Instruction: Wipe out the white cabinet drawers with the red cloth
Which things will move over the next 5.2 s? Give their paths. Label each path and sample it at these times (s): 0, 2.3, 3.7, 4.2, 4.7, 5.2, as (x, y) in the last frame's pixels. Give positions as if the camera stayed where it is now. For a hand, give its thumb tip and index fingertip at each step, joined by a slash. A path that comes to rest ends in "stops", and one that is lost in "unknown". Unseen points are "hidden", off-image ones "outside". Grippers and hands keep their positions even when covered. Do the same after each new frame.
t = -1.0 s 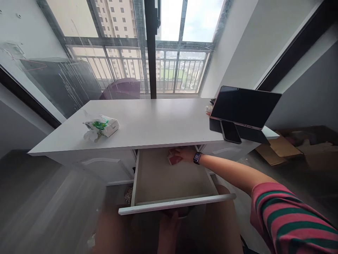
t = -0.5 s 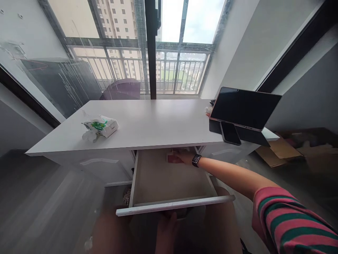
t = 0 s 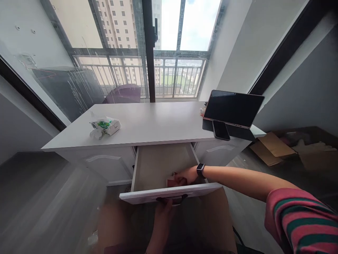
red patterned cloth: (175, 183) (181, 168) (155, 174) (207, 169) (203, 202) (196, 216)
white drawer with black handle: (166, 178) (167, 173) (170, 171) (168, 167) (167, 159) (166, 152)
left hand: (173, 196)/(171, 193) (174, 184)/(171, 178) (150, 213)/(146, 210) (167, 178)/(164, 183) (165, 164)/(162, 166) (165, 155)/(162, 157)
right hand: (188, 182)/(179, 183) (186, 178)/(179, 172) (158, 177)/(153, 173) (215, 176)/(208, 166) (209, 206)/(202, 202) (205, 226)/(198, 207)

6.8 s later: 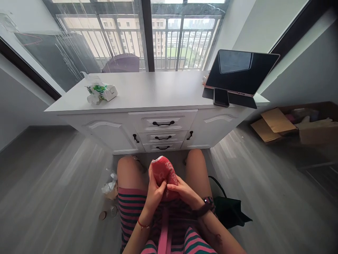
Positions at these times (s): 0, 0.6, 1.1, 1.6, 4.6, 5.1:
red patterned cloth: (165, 176) (164, 175) (173, 158) (183, 147) (149, 156) (172, 139)
white drawer with black handle: (163, 137) (163, 137) (163, 137) (163, 136) (163, 152) (164, 152)
left hand: (166, 178)/(157, 163) (162, 169)/(162, 167) (164, 156)/(161, 153) (162, 138)/(161, 136) (162, 163)/(163, 163) (163, 164)/(163, 163)
right hand: (167, 186)/(163, 174) (168, 177)/(166, 169) (176, 157)/(175, 153) (185, 146)/(184, 144) (151, 156)/(149, 150) (173, 140)/(169, 136)

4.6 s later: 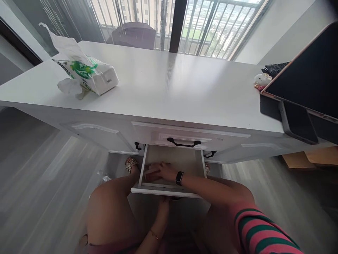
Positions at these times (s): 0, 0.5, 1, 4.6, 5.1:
red patterned cloth: (153, 173) (185, 154) (154, 150) hidden hidden
white drawer with black handle: (173, 174) (173, 174) (174, 176) (173, 161) (178, 159)
left hand: (169, 191)/(170, 187) (171, 193)/(169, 187) (170, 193)/(170, 189) (173, 170)/(169, 170) unknown
right hand: (155, 175)/(153, 164) (186, 155)/(181, 148) (154, 157)/(151, 148) unknown

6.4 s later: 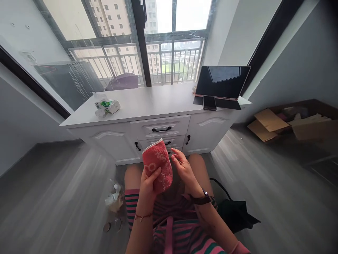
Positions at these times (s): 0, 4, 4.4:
red patterned cloth: (158, 166) (162, 159) (157, 127)
white drawer with black handle: (161, 128) hidden (168, 146)
left hand: (161, 168)/(155, 160) (160, 157)/(160, 155) (161, 127)/(160, 126)

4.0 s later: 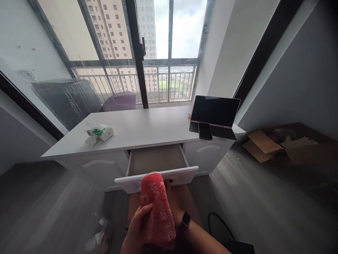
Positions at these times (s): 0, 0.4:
red patterned cloth: (157, 210) (152, 170)
left hand: (154, 207)/(154, 202) (157, 171)/(155, 167)

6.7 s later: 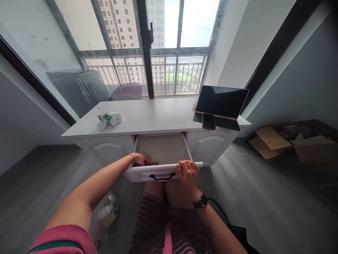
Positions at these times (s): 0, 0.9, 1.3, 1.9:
red patterned cloth: (152, 163) (125, 179) (152, 173) (186, 175)
left hand: (143, 167)/(148, 168) (136, 186)/(130, 182) (156, 179)/(154, 174) (189, 183)/(194, 178)
right hand: (179, 166)/(178, 165) (198, 165)/(193, 162) (199, 162)/(194, 162) (202, 160)/(194, 161)

